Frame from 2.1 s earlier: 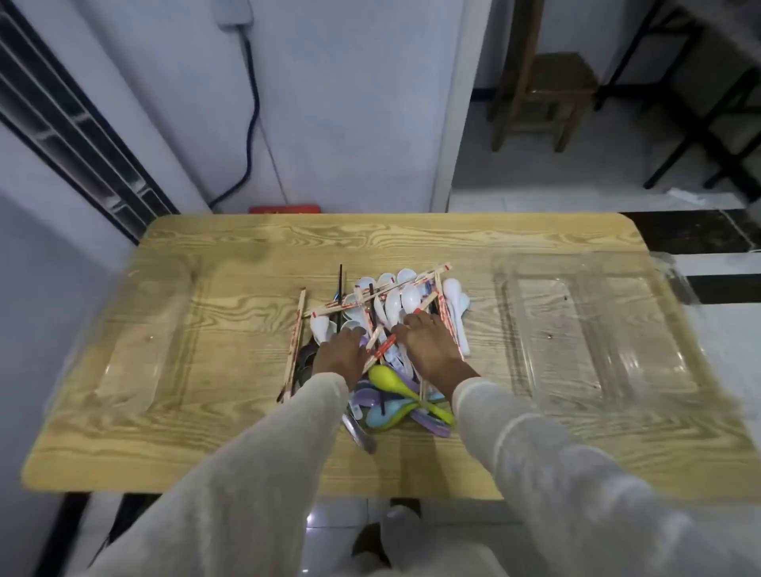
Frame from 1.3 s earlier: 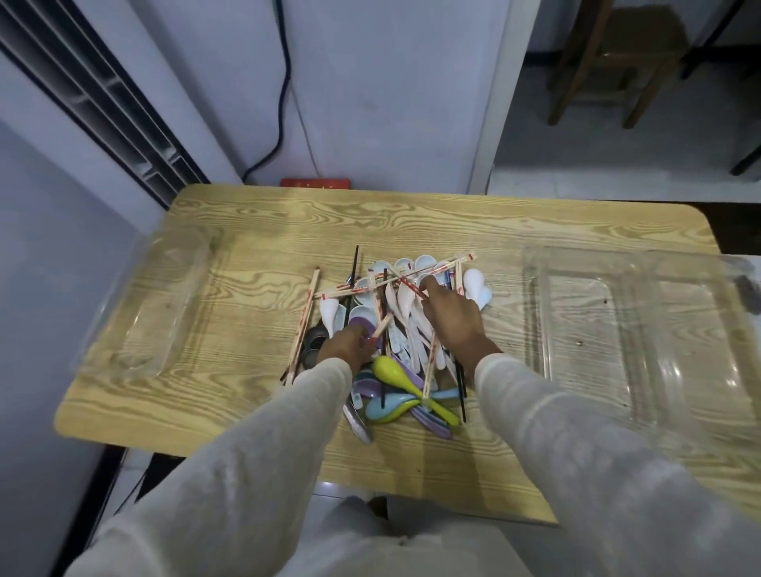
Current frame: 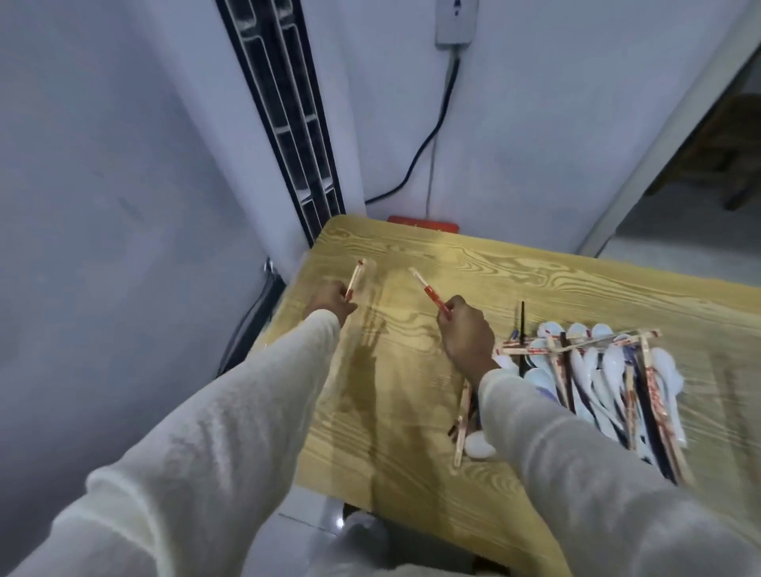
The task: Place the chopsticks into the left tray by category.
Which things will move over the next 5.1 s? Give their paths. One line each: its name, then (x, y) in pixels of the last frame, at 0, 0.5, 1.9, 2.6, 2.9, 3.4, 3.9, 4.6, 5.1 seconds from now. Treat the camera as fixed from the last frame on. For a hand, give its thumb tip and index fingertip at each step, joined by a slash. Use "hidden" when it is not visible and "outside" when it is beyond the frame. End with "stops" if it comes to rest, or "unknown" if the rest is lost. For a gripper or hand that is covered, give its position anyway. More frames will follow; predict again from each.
wrapped wooden chopsticks with red print: (353, 283) (321, 308) (308, 316) stops
wrapped wooden chopsticks with red print: (436, 300) (373, 280) hidden (325, 316) stops
wrapped wooden chopsticks with red print: (469, 363) (469, 363) (469, 363) (469, 363) (472, 356) (476, 362) (436, 332) (395, 291) (371, 291)
wrapped wooden chopsticks with red print: (463, 422) (463, 422) (463, 422) (463, 422) (463, 422) (463, 422) (468, 400) (464, 386) (434, 365)
left hand: (354, 305)/(348, 301) (316, 279)/(316, 273) (378, 271)/(384, 248) (472, 373)/(460, 361) (471, 378)/(460, 373) (479, 377)/(462, 378) (424, 352)/(418, 346) (377, 307)/(378, 304) (353, 306)/(354, 304)
right hand: (443, 310)/(446, 311) (371, 285)/(377, 285) (416, 286)/(421, 268) (536, 360)/(534, 338) (545, 375)/(544, 348) (534, 365)/(528, 353) (464, 402)/(464, 397) (457, 405)/(476, 394) (445, 390)/(449, 385)

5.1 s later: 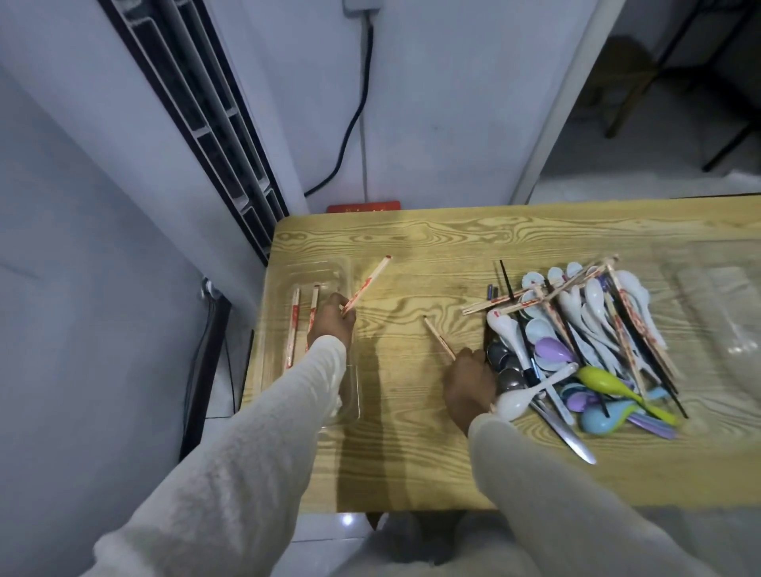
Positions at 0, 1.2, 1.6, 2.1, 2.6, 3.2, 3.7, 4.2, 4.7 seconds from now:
wrapped wooden chopsticks with red print: (499, 302) (499, 302) (499, 302) (499, 302) (513, 305) (511, 305) (502, 294) (484, 275) (430, 289)
wrapped wooden chopsticks with red print: hidden hidden hidden hidden (580, 283) (553, 293) (569, 264) (554, 252) (504, 270)
left hand: (350, 310)/(348, 308) (326, 290)/(324, 272) (437, 277)/(431, 260) (531, 303)/(519, 283) (522, 308)/(518, 292) (520, 301)/(514, 287) (513, 289)/(502, 281) (491, 296)/(482, 289) (438, 311)/(428, 312)
right hand: (464, 366)/(463, 360) (384, 299)/(384, 288) (487, 304)/(484, 285) (593, 300)/(580, 282) (599, 292)/(584, 276) (567, 288)/(555, 286) (580, 264)/(570, 269) (581, 268)/(560, 259) (518, 278)/(516, 281)

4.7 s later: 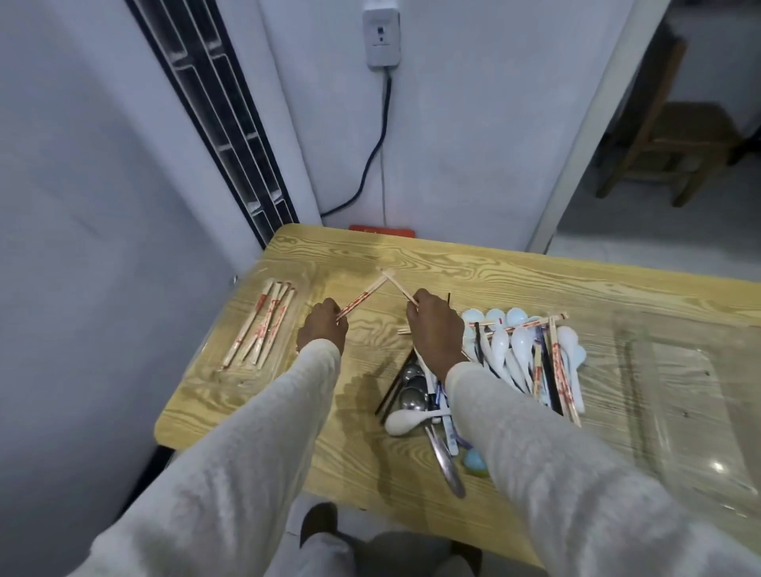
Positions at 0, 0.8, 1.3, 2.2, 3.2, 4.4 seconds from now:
wrapped wooden chopsticks with red print: (358, 300) (271, 304) hidden hidden hidden hidden
wrapped wooden chopsticks with red print: (403, 292) (275, 284) (259, 297) hidden hidden hidden
wrapped wooden chopsticks with red print: (430, 328) (430, 328) (430, 328) (430, 328) (453, 324) (414, 313)
wrapped wooden chopsticks with red print: (466, 359) (466, 359) (466, 359) (466, 359) (461, 345) (456, 311)
left hand: (341, 315)/(336, 315) (226, 305)/(232, 299) (236, 296)/(242, 279) (307, 290)/(315, 272) (425, 325)/(430, 314) (394, 312)/(391, 307)
right hand: (412, 300)/(416, 305) (275, 299)/(284, 298) (254, 294)/(267, 294) (338, 309)/(348, 293) (459, 384)/(464, 360) (469, 324)/(473, 323)

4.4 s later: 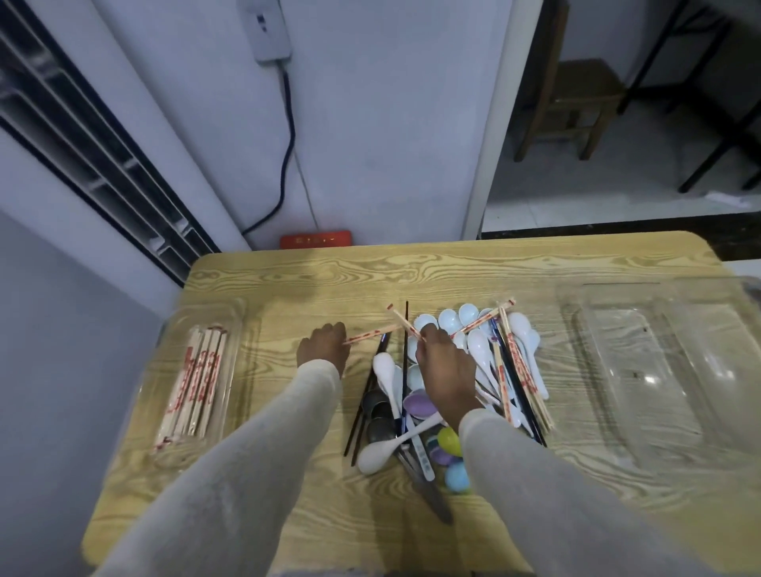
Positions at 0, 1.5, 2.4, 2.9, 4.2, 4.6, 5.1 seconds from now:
wrapped wooden chopsticks with red print: (365, 337) (164, 357) (172, 381) (177, 395) hidden hidden hidden
wrapped wooden chopsticks with red print: (408, 325) (219, 341) hidden hidden hidden hidden hidden
wrapped wooden chopsticks with red print: (482, 320) (482, 320) (482, 320) (482, 320) (479, 320) (475, 325) (465, 291)
wrapped wooden chopsticks with red print: (523, 369) (523, 369) (523, 369) (523, 369) (512, 338) (519, 314) (512, 296)
left hand: (343, 340)/(339, 334) (156, 375)/(154, 378) (196, 338)/(200, 313) (309, 348)/(309, 322) (470, 311)/(465, 299) (475, 325)/(467, 313) (464, 301)/(457, 297)
right hand: (424, 339)/(428, 336) (214, 358)/(228, 357) (245, 343)/(255, 323) (375, 388)/(377, 370) (530, 344)/(531, 335) (536, 323)/(534, 316) (534, 306)/(528, 301)

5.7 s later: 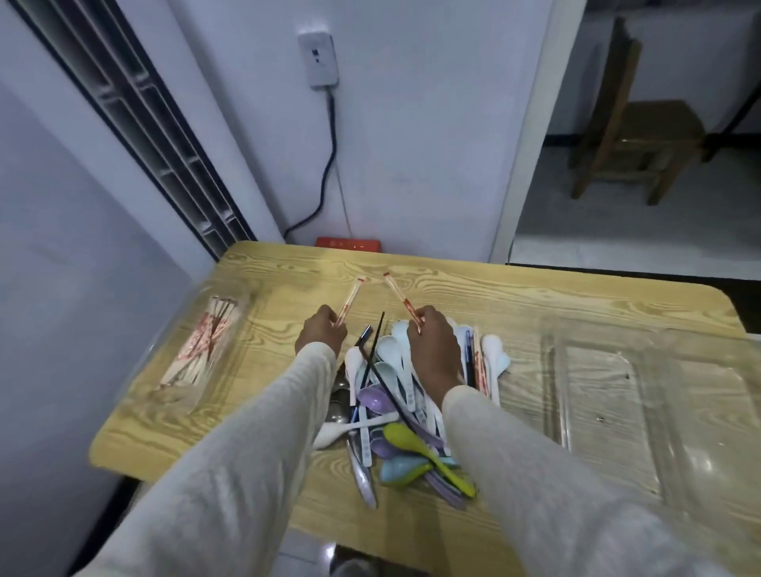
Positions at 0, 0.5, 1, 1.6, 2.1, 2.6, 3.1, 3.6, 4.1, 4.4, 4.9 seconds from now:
wrapped wooden chopsticks with red print: (348, 303) (227, 330) (181, 311) hidden hidden hidden hidden hidden hidden hidden hidden
wrapped wooden chopsticks with red print: (407, 305) (253, 323) (200, 318) (146, 311) hidden hidden hidden hidden hidden hidden hidden
wrapped wooden chopsticks with red print: hidden (480, 382) (480, 382) (480, 382) (480, 382) (480, 382) (480, 382) (477, 381) (494, 364) (519, 355) (515, 343)
wrapped wooden chopsticks with red print: hidden hidden hidden hidden hidden hidden hidden hidden (493, 375) (493, 375) (499, 351)
left hand: (342, 327)/(336, 324) (206, 350)/(203, 349) (167, 327)/(165, 326) (154, 313)/(163, 295) (192, 297)/(204, 277) (270, 322)/(281, 301) (358, 368)/(365, 353) (417, 350)/(422, 333) (451, 357)/(451, 343) (474, 372)/(478, 360) (478, 358)/(486, 351)
right hand: (414, 321)/(414, 319) (276, 333)/(286, 333) (229, 331)/(242, 328) (175, 316)/(190, 316) (218, 310)/(237, 300) (317, 360)/(325, 354) (440, 410)/(448, 396) (488, 401)/(495, 398) (517, 389)/(516, 386) (532, 377)/(527, 383) (525, 373)/(524, 362)

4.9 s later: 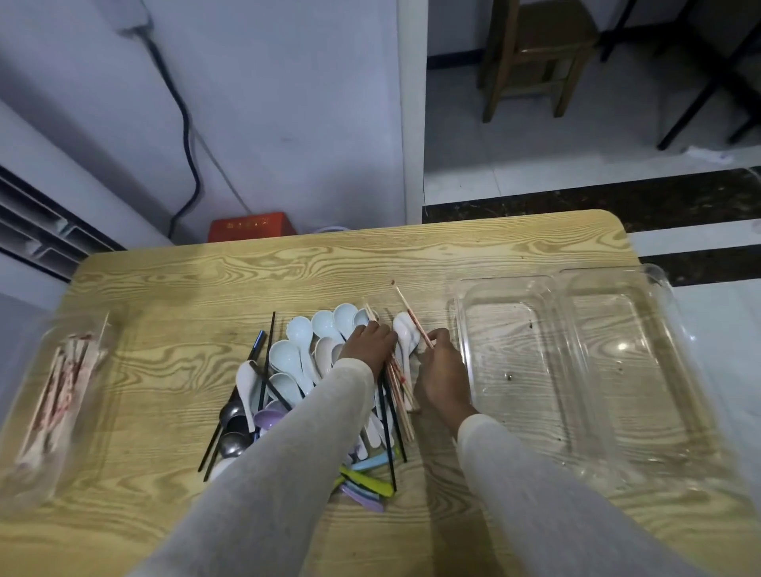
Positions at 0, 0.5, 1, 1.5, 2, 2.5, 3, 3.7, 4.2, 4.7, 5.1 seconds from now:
wrapped wooden chopsticks with red print: (416, 320) (407, 295) (325, 328) (138, 398) (74, 377) (7, 399) hidden hidden hidden hidden hidden
wrapped wooden chopsticks with red print: (388, 345) (386, 352) (265, 376) outside outside hidden hidden hidden hidden hidden hidden
bunch of wrapped and dark chopsticks: (396, 393) (396, 393) (396, 393) (396, 393) (396, 393) (396, 393) (396, 393) (396, 393) (392, 384) (390, 378) (374, 372)
left hand: (382, 344)/(390, 332) (363, 344)/(367, 340) (267, 379)/(267, 377) (63, 441)/(69, 438) (5, 402)/(8, 391) outside/(0, 353) (97, 358)/(115, 331) (270, 376)/(277, 351) (299, 364)/(301, 342) (315, 357)/(320, 336) (354, 362)/(356, 362)
right hand: (428, 353)/(427, 340) (422, 323)/(418, 310) (345, 350)/(346, 345) (153, 427)/(163, 415) (84, 395)/(97, 386) (39, 383)/(54, 376) (145, 394)/(166, 374) (376, 411)/(394, 393) (392, 396)/(401, 392) (394, 390)/(401, 392) (368, 375)/(372, 373)

